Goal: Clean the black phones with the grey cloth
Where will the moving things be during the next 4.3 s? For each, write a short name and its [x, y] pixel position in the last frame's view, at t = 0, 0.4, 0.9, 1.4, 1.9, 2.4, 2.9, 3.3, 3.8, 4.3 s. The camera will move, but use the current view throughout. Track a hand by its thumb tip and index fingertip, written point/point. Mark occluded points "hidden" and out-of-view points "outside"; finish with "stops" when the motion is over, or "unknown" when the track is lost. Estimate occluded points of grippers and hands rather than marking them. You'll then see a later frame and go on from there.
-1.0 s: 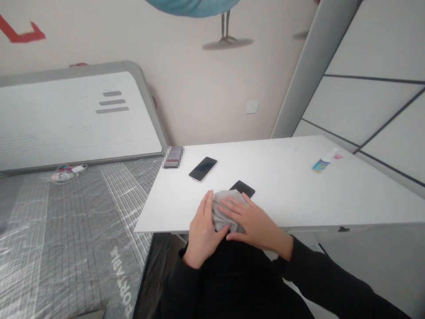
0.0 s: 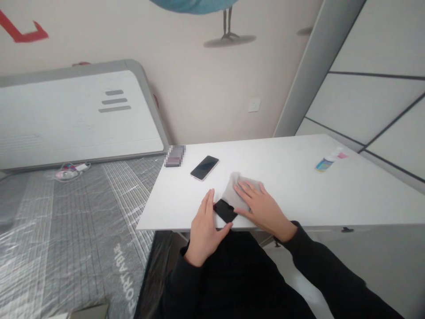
grey cloth: [240, 192] [230, 212] [231, 205] [237, 204] [243, 198] [239, 193] [235, 194] [233, 205] [242, 191] [230, 202]
black phone: [229, 206] [238, 194] [236, 199] [229, 207] [228, 206] [229, 208] [229, 210] [237, 197] [230, 205] [238, 195]
right hand: [228, 222]/[227, 195] [233, 237]/[228, 203] [228, 231]/[225, 197] [230, 232]/[226, 199] [235, 230]/[234, 197] [229, 228]/[227, 196] [228, 226]/[225, 197] [232, 230]/[229, 197] [232, 226]/[231, 195] [227, 229]/[223, 199]

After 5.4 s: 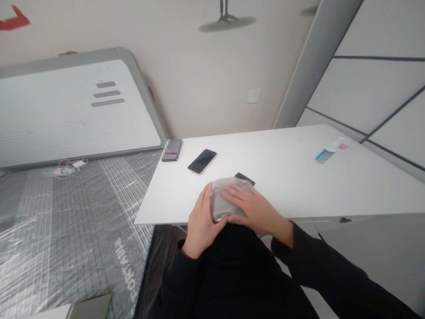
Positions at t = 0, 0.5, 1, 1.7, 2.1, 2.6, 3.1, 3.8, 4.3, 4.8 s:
grey cloth: [228, 198] [233, 198] [240, 186] [226, 205] [233, 189] [228, 206] [231, 204] [233, 190] [225, 202] [229, 207]
black phone: [238, 187] [227, 195] [226, 196] [234, 189] [225, 200] [234, 188] [234, 189] [225, 199] [235, 189] [236, 188]
right hand: [222, 223]/[218, 193] [230, 225]/[226, 192] [235, 224]/[229, 192] [227, 231]/[220, 193] [229, 224]/[224, 192] [233, 233]/[223, 197] [234, 233]/[227, 193] [228, 222]/[223, 190] [222, 225]/[217, 193] [233, 228]/[225, 192]

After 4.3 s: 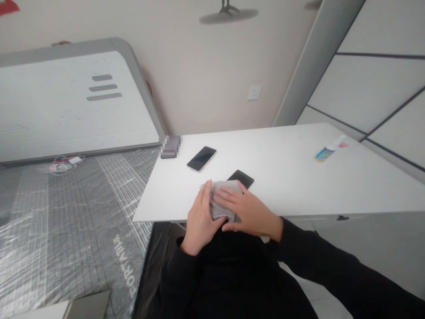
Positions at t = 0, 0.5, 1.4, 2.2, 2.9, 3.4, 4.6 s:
grey cloth: [225, 198] [229, 204] [228, 194] [224, 199] [241, 188] [235, 184] [219, 202]
black phone: [236, 186] [236, 185] [235, 186] [236, 183] [226, 195] [226, 195] [236, 188]
left hand: [224, 212]/[211, 180] [222, 212]/[211, 181] [222, 212]/[210, 181] [224, 212]/[210, 182] [223, 212]/[211, 181] [224, 214]/[212, 181] [217, 209]/[221, 201]
right hand: [222, 222]/[217, 190] [232, 225]/[225, 188] [227, 221]/[223, 189] [221, 225]/[216, 191] [233, 219]/[230, 188] [228, 217]/[222, 190] [215, 229]/[212, 190]

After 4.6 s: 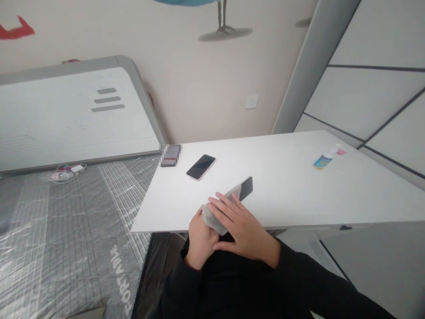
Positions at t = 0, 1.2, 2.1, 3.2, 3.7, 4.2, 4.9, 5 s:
grey cloth: [218, 213] [233, 199] [218, 217] [217, 218] [243, 188] [219, 216] [228, 203] [221, 214]
right hand: [214, 241]/[211, 200] [225, 220]/[227, 187] [224, 237]/[221, 193] [222, 232]/[218, 195] [228, 210]/[229, 184] [221, 230]/[219, 192] [222, 220]/[221, 190] [221, 228]/[218, 195]

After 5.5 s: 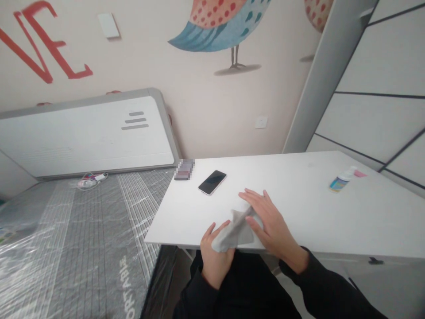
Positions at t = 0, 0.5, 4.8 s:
grey cloth: [237, 229] [246, 216] hidden
right hand: [241, 221]/[234, 200] [241, 198]/[235, 199] unknown

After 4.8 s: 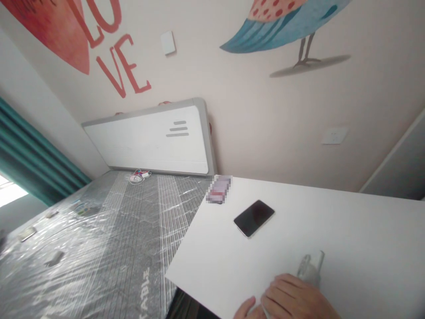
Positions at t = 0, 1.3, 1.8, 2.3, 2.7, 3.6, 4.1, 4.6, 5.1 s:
grey cloth: hidden hidden [281, 298] [296, 272] [290, 301] [288, 294] [289, 308] [291, 318] [294, 274]

